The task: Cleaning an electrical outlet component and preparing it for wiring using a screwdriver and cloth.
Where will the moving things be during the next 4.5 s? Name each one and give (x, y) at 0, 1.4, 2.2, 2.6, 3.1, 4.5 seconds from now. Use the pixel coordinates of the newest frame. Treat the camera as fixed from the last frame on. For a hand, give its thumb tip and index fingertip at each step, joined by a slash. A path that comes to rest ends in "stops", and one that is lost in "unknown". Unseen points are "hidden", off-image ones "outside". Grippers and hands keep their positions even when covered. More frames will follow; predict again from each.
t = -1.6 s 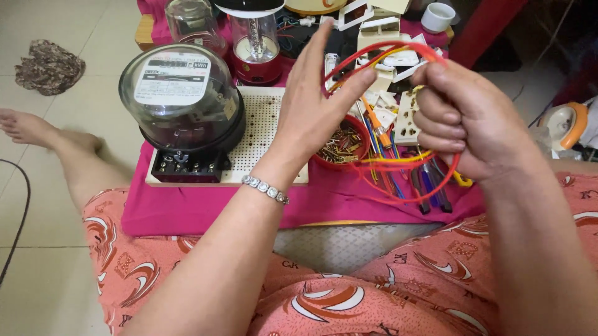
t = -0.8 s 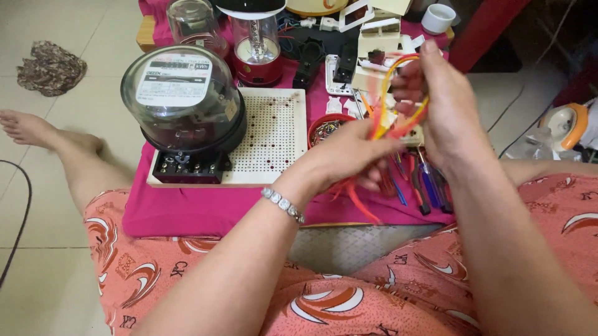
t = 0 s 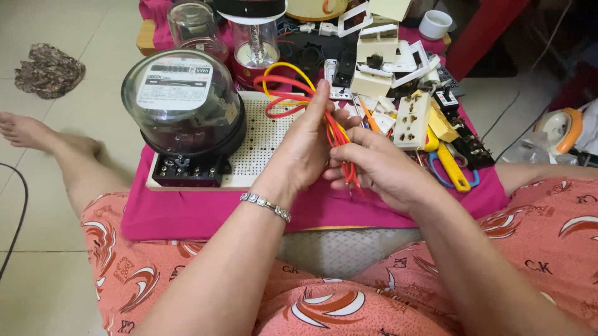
bundle of red and yellow wires: (322, 117) (338, 128) (327, 136) (336, 121) (350, 108) (361, 83)
left hand: (318, 84)/(329, 109) (348, 97)/(346, 104) (286, 83)/(317, 107) (305, 83)/(341, 92) (317, 98)/(321, 107) (321, 121)/(322, 100)
right hand: (330, 151)/(332, 149) (346, 128)/(330, 131) (336, 154)/(330, 153) (350, 144)/(342, 139) (357, 133)/(351, 132) (369, 117)/(369, 108)

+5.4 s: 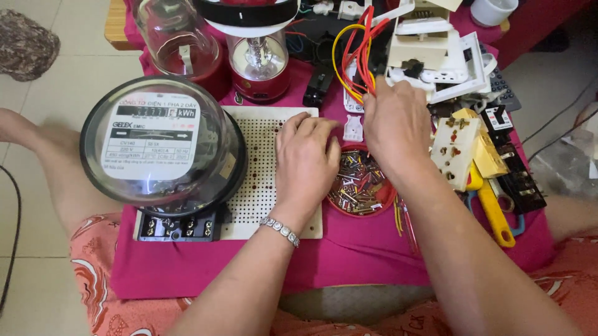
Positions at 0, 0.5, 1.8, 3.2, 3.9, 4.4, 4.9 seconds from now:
bundle of red and yellow wires: (360, 67) (367, 80) (355, 85) stops
scorched cream electrical outlet: (454, 147) (454, 147) (454, 147) (447, 135) (367, 173) (345, 131) (336, 130)
left hand: (335, 140)/(339, 127) (334, 142)/(337, 129) (331, 156)/(322, 132) (320, 153)/(314, 138) (351, 179)/(341, 128) (348, 164)/(315, 136) (351, 165)/(315, 136)
right hand: (368, 100)/(376, 85) (376, 117)/(401, 82) (412, 144)/(407, 139) (449, 140)/(455, 128) (383, 148)/(372, 137) (446, 106)/(442, 97) (470, 83)/(465, 84)

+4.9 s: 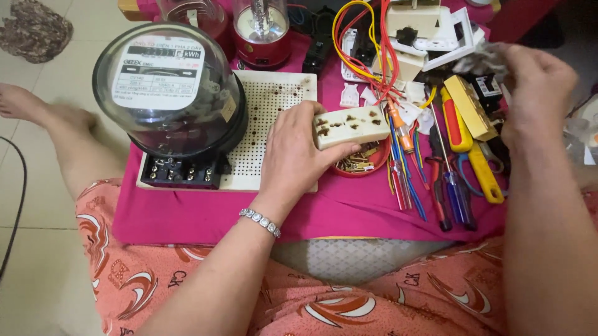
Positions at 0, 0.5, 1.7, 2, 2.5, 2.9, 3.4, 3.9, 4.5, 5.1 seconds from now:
scorched cream electrical outlet: (351, 127) (353, 128) (351, 140) (352, 145) hidden hidden hidden hidden hidden hidden
crumpled gray-white cloth: (482, 63) (471, 94) (430, 128) (415, 125) (383, 135) (373, 141) (372, 136) (377, 141) (372, 144) (375, 127)
left hand: (361, 149)/(320, 115) (361, 151)/(322, 115) (355, 156)/(329, 117) (352, 130)/(336, 107) (357, 108)/(365, 112) (377, 119)/(369, 117) (368, 115)/(364, 111) (381, 121)/(380, 118) (370, 111)/(366, 102) (365, 115)/(355, 100)
right hand: (510, 49)/(502, 50) (499, 83)/(500, 57) (457, 121)/(452, 108) (448, 114)/(428, 110) (428, 102)/(406, 115) (442, 95)/(412, 99) (410, 116)/(407, 115) (405, 118)/(401, 112) (420, 115)/(419, 117) (396, 124)/(388, 120)

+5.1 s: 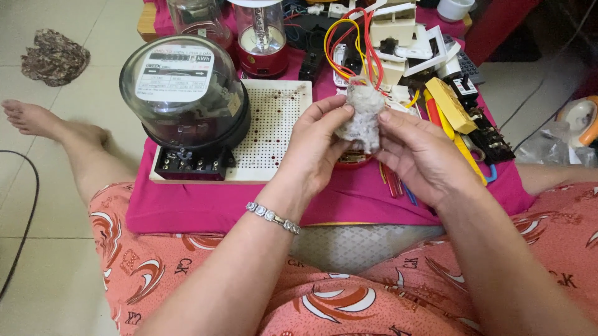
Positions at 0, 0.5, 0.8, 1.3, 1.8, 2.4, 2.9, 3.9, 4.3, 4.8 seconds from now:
crumpled gray-white cloth: (363, 116) (377, 115) (368, 123) (369, 138) (373, 128) (378, 118) (377, 124) (397, 129) (393, 125) (361, 122)
left hand: (353, 106)/(345, 97) (370, 108)/(359, 99) (364, 112)/(365, 111) (365, 122)/(374, 125) (372, 143)/(367, 115) (385, 131)/(365, 119) (366, 129)/(365, 118) (339, 150)/(319, 106) (351, 147)/(318, 112) (347, 155)/(326, 125)
right hand: (378, 110)/(373, 108) (392, 110)/(391, 95) (387, 114)/(383, 97) (381, 129)/(373, 112) (394, 111)/(388, 112) (403, 103)/(402, 104) (396, 103)/(391, 110) (407, 123)/(398, 115) (400, 118)/(395, 108) (358, 124)/(358, 116)

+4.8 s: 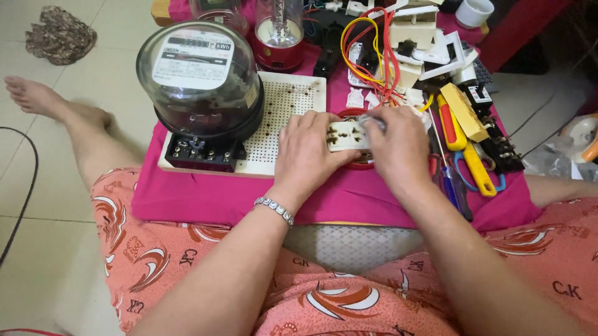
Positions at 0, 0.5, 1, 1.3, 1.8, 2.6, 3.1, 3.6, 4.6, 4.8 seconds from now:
scorched cream electrical outlet: (350, 135) (341, 137) (335, 140) (342, 137) (340, 138) (341, 136) (340, 136) (334, 136) (335, 138) (347, 134)
crumpled gray-white cloth: (371, 123) (342, 126) (339, 126) (348, 116) (345, 118) (354, 140) (355, 141) (342, 141) (341, 124) (361, 121)
left hand: (356, 155)/(337, 124) (351, 152)/(333, 126) (350, 150)/(330, 126) (353, 153)/(333, 127) (352, 154)/(331, 125) (349, 152)/(331, 126) (350, 149)/(332, 126) (341, 145)/(330, 127) (353, 149)/(327, 127) (352, 153)/(330, 125)
right hand: (368, 125)/(368, 116) (345, 128)/(342, 118) (339, 130)/(336, 122) (347, 119)/(347, 112) (345, 120)/(346, 116) (350, 141)/(348, 136) (349, 143)/(347, 138) (339, 144)/(337, 139) (336, 127)/(333, 122) (357, 123)/(354, 117)

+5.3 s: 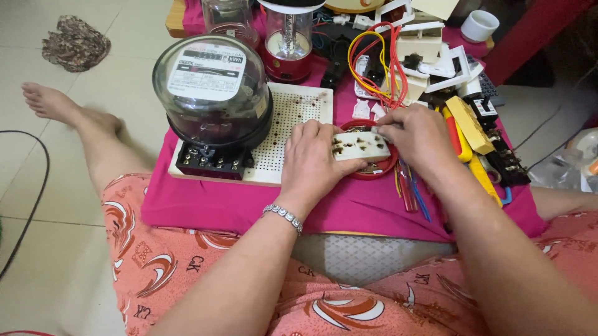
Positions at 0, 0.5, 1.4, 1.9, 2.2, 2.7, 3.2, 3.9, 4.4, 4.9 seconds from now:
scorched cream electrical outlet: (360, 146) (360, 146) (359, 146) (361, 147) (362, 147) (359, 146) (363, 148) (358, 147) (347, 146) (348, 146)
crumpled gray-white cloth: (380, 129) (382, 133) (391, 150) (393, 153) (377, 138) (371, 133) (392, 147) (383, 155) (355, 157) (362, 154)
left hand: (361, 165)/(338, 136) (362, 166)/(339, 136) (362, 166)/(339, 135) (362, 165)/(339, 137) (365, 166)/(343, 137) (364, 165)/(342, 137) (368, 172)/(344, 134) (351, 167)/(338, 136) stops
right hand: (383, 132)/(381, 129) (385, 135)/(382, 130) (392, 147)/(391, 142) (393, 150)/(393, 145) (378, 136)/(377, 129) (371, 132)/(371, 128) (391, 158)/(389, 142) (383, 159)/(374, 154) (351, 162)/(348, 159) (354, 159)/(355, 157)

